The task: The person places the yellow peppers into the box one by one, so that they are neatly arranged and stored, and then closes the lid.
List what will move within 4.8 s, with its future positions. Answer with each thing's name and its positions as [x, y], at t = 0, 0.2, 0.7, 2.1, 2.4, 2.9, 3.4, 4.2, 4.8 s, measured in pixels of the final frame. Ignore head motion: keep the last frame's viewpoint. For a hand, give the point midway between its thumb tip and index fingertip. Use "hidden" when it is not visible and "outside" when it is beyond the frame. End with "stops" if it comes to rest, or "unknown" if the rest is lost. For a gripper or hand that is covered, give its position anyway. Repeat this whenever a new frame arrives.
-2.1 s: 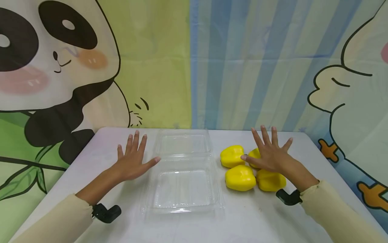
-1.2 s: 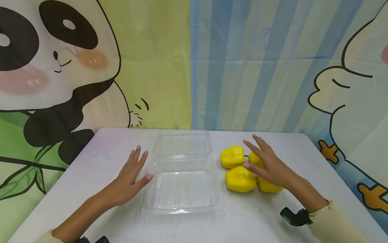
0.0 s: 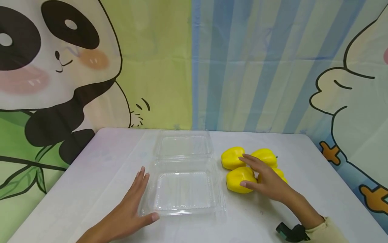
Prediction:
yellow bell pepper: [241, 180] [241, 180] [241, 180] [240, 180] [240, 180] [240, 180] [240, 179] [229, 175] [215, 176]
right hand: [239, 171] [238, 173] [238, 175] [237, 178] [237, 180] [237, 179] [239, 177] [230, 173] [215, 175]

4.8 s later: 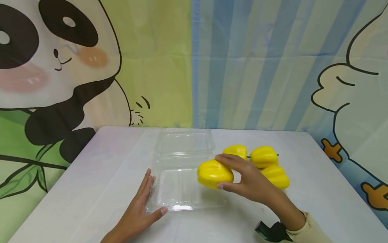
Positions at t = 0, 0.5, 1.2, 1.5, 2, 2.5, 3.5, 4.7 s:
yellow bell pepper: [215, 174] [204, 177] [191, 182] [187, 183] [179, 188] [172, 190] [169, 193] [169, 194]
right hand: [216, 173] [204, 175] [190, 181] [184, 182] [176, 187] [168, 189] [164, 192] [164, 194]

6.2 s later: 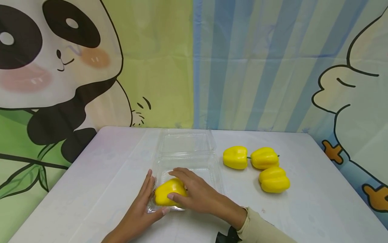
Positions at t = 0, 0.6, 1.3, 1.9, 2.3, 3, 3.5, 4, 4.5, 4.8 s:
right hand: [166, 185] [181, 170] [193, 166] [213, 157] [223, 151] [228, 150] [229, 154] stops

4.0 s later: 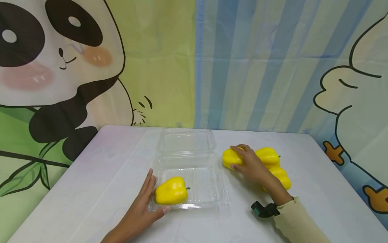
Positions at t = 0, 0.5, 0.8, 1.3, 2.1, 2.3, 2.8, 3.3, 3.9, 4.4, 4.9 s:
yellow bell pepper: [235, 158] [234, 158] [233, 158] [233, 155] [234, 150] [233, 150] [226, 153] [220, 157] [212, 165] [208, 170] [205, 176]
right hand: [230, 157] [229, 156] [229, 156] [229, 153] [231, 148] [230, 149] [223, 152] [217, 156] [209, 163] [204, 169] [200, 176]

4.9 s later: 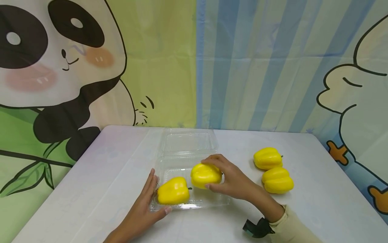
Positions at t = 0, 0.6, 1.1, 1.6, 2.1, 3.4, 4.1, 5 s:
yellow bell pepper: [206, 176] [205, 182] [205, 183] [204, 187] [205, 191] stops
right hand: [202, 176] [200, 182] [200, 184] [199, 187] [197, 191] [196, 192] [197, 187] [202, 177]

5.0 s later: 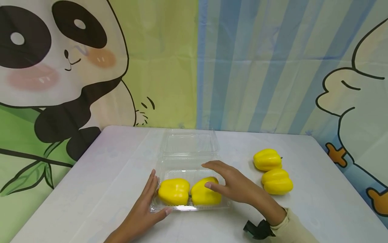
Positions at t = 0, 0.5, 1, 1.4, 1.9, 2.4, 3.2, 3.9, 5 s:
right hand: [202, 177] [214, 168] [226, 170] [234, 171] [247, 171] [256, 174] [275, 177] [277, 182] [276, 183]

